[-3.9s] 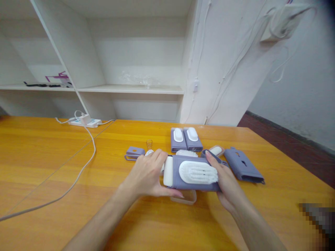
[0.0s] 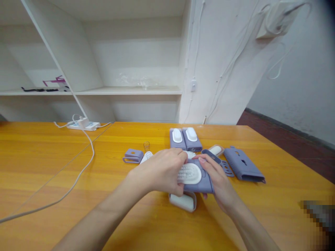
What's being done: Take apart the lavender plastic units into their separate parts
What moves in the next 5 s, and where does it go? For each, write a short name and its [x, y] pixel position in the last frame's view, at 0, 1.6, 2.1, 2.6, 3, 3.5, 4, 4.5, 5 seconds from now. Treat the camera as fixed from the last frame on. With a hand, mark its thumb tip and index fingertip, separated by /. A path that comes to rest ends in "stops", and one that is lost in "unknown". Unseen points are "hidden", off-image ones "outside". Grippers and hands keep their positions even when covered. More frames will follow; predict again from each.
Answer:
lavender plastic housing: [195, 177] [207, 146] [192, 150] [204, 152] [203, 153] [202, 153] [208, 153] [199, 155] [203, 150]
white oval brush: [187, 174] hidden [148, 184] stops
lavender end cap: [209, 178] [196, 160] [184, 171] [182, 167] [180, 169] [181, 168] [183, 168] [186, 178] [184, 171]
right hand: [198, 159]/[192, 157] [208, 156]/[206, 146] [192, 167]/[193, 151] [196, 161]/[194, 149] [197, 162]/[196, 151] [197, 162]/[197, 149] [200, 161]/[202, 147] [195, 163]/[195, 153] [196, 161]/[198, 149]

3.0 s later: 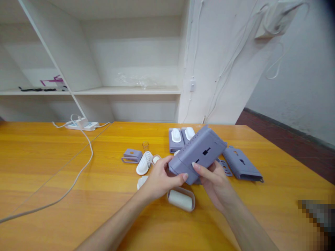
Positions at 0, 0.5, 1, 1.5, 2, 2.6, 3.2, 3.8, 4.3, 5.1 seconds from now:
lavender plastic housing: [201, 153] [202, 153] [207, 153] [198, 155] [201, 150] [199, 150] [229, 143] [220, 147] [224, 155] [232, 158]
lavender end cap: [179, 169] [180, 168] [182, 168] [185, 178] [183, 171] [180, 168] [170, 163] [167, 163] stops
lavender oval pusher plate: hidden hidden hidden hidden hidden hidden [210, 149] [205, 141] [192, 134] [189, 137]
metal coil spring: hidden hidden hidden hidden hidden hidden [190, 157] [187, 150] [180, 146] [179, 149]
left hand: [189, 176]/[185, 166] [190, 174]/[185, 165] [191, 174]/[186, 164] [192, 184]/[192, 175] [191, 177]/[189, 165] [189, 172]/[187, 166] [173, 171]/[174, 163] [169, 164]/[167, 154] [167, 160]/[167, 151] [167, 162]/[166, 152]
right hand: [195, 162]/[195, 151] [196, 162]/[195, 149] [199, 161]/[200, 147] [193, 163]/[194, 153] [194, 161]/[196, 149] [194, 157]/[196, 145] [223, 146]/[223, 141] [216, 149]/[213, 147] [226, 152]/[233, 148] [232, 156]/[243, 153]

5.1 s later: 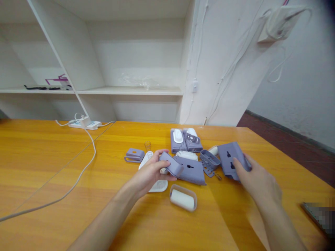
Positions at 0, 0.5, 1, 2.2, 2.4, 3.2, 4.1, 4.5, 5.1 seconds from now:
lavender plastic housing: [233, 160] [234, 168] [233, 164] stops
lavender end cap: [171, 165] [170, 164] [168, 163] [162, 164] stops
lavender oval pusher plate: [192, 137] [188, 136] [206, 159] hidden hidden [203, 169] [213, 163] [217, 163] [212, 169]
metal coil spring: [182, 149] [180, 148] [186, 161] hidden hidden [169, 169] [145, 161] [145, 160] [148, 162]
left hand: [170, 161]/[169, 152] [171, 161]/[167, 152] [172, 165]/[170, 150] [152, 160]/[155, 152] [156, 154]/[159, 148] [189, 173]/[189, 168] [146, 159]/[139, 162] [149, 154]/[141, 157] [157, 156]/[150, 159]
right hand: [233, 157]/[245, 155] [232, 162]/[243, 167] [217, 156]/[225, 146] unknown

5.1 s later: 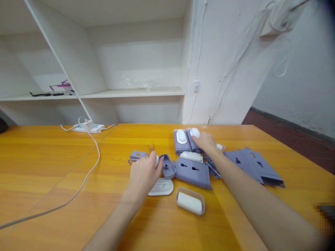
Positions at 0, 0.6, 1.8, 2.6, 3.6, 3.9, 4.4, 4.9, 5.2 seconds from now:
metal coil spring: [152, 164] hidden hidden [149, 183] stops
lavender plastic housing: [196, 142] [204, 128] [193, 160] [203, 157] [194, 147] [192, 150] [193, 154] [192, 157] [197, 148]
clear plastic cap: hidden hidden [174, 149] [135, 130] [164, 146] hidden hidden hidden hidden
white roller: hidden hidden [173, 151] [177, 148] [176, 140] [174, 142] [171, 143] [167, 147] [170, 141]
white oval brush: [195, 134] [211, 123] [195, 166] [203, 162] [192, 147] [192, 150] [192, 153] [194, 149] [194, 137]
left hand: [161, 158]/[154, 161] [158, 151]/[154, 155] [183, 156]/[176, 142] [148, 135]/[142, 129] [167, 147]/[161, 149] [169, 145]/[164, 147] [174, 143]/[175, 137] [179, 151]/[168, 147] [180, 141]/[169, 143]
right hand: [192, 136]/[198, 136] [211, 125]/[208, 129] [196, 169]/[197, 145] [205, 166]/[197, 148] [197, 154]/[191, 137] [197, 157]/[192, 139] [196, 163]/[193, 143] [194, 163]/[199, 140] [209, 149]/[207, 138]

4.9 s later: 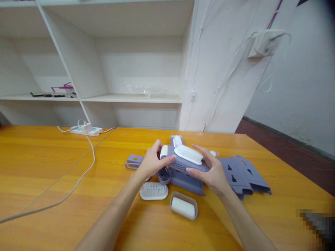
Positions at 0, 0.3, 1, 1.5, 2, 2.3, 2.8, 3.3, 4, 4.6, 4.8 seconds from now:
lavender plastic housing: [187, 162] [192, 154] [194, 155] [195, 155] [192, 155] [192, 155] [191, 156] [188, 153] [192, 149] [191, 151] [193, 152]
white roller: [164, 152] [168, 147] [172, 146] [170, 147] [172, 148] [173, 149] [173, 148] [168, 138] [166, 153] stops
white oval brush: [188, 155] [188, 143] [192, 144] [192, 144] [189, 143] [188, 144] [187, 144] [187, 142] [191, 142] [194, 141] [194, 141]
left hand: [175, 156]/[164, 152] [176, 147]/[166, 148] [175, 144]/[168, 151] [174, 146]/[168, 153] [175, 149]/[174, 148] [172, 150]/[174, 149] [170, 147]/[173, 150] [150, 132]/[162, 139] [166, 153]/[164, 150] [165, 150]/[164, 150] [165, 134]/[167, 139]
right hand: [189, 168]/[193, 147] [203, 155]/[202, 145] [204, 152]/[205, 148] [203, 151]/[206, 148] [201, 150]/[197, 149] [201, 150]/[198, 149] [199, 150]/[195, 149] [200, 150]/[196, 148] [205, 149]/[201, 149] [204, 149]/[201, 149] [205, 151]/[207, 147]

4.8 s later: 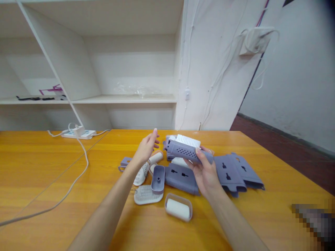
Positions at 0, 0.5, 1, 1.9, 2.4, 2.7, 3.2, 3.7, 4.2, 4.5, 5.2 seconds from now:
lavender plastic housing: [187, 152] [190, 153] [183, 150] [186, 153] [186, 152] [183, 153] [183, 156] [183, 158] [181, 161] [174, 166] [179, 155]
white oval brush: [188, 142] [189, 142] [185, 138] [180, 138] [182, 140] [183, 141] [180, 147] [180, 149] [176, 152] [172, 160] [144, 130]
left hand: [159, 135]/[161, 139] [167, 142]/[171, 139] [177, 152]/[173, 137] [176, 154]/[184, 147] [176, 152]/[184, 142] [170, 151]/[175, 144] [181, 167]/[170, 139] [181, 162]/[174, 144] [175, 156]/[171, 148] [173, 148]/[169, 150] [146, 137]/[144, 127]
right hand: [198, 151]/[201, 147] [198, 151]/[203, 143] [198, 147]/[190, 147] [195, 149]/[187, 150] [195, 150]/[186, 151] [197, 149]/[190, 149] [186, 159]/[197, 141] [186, 159]/[194, 141] [183, 162]/[189, 143] [177, 166]/[183, 145] [186, 157]/[191, 144]

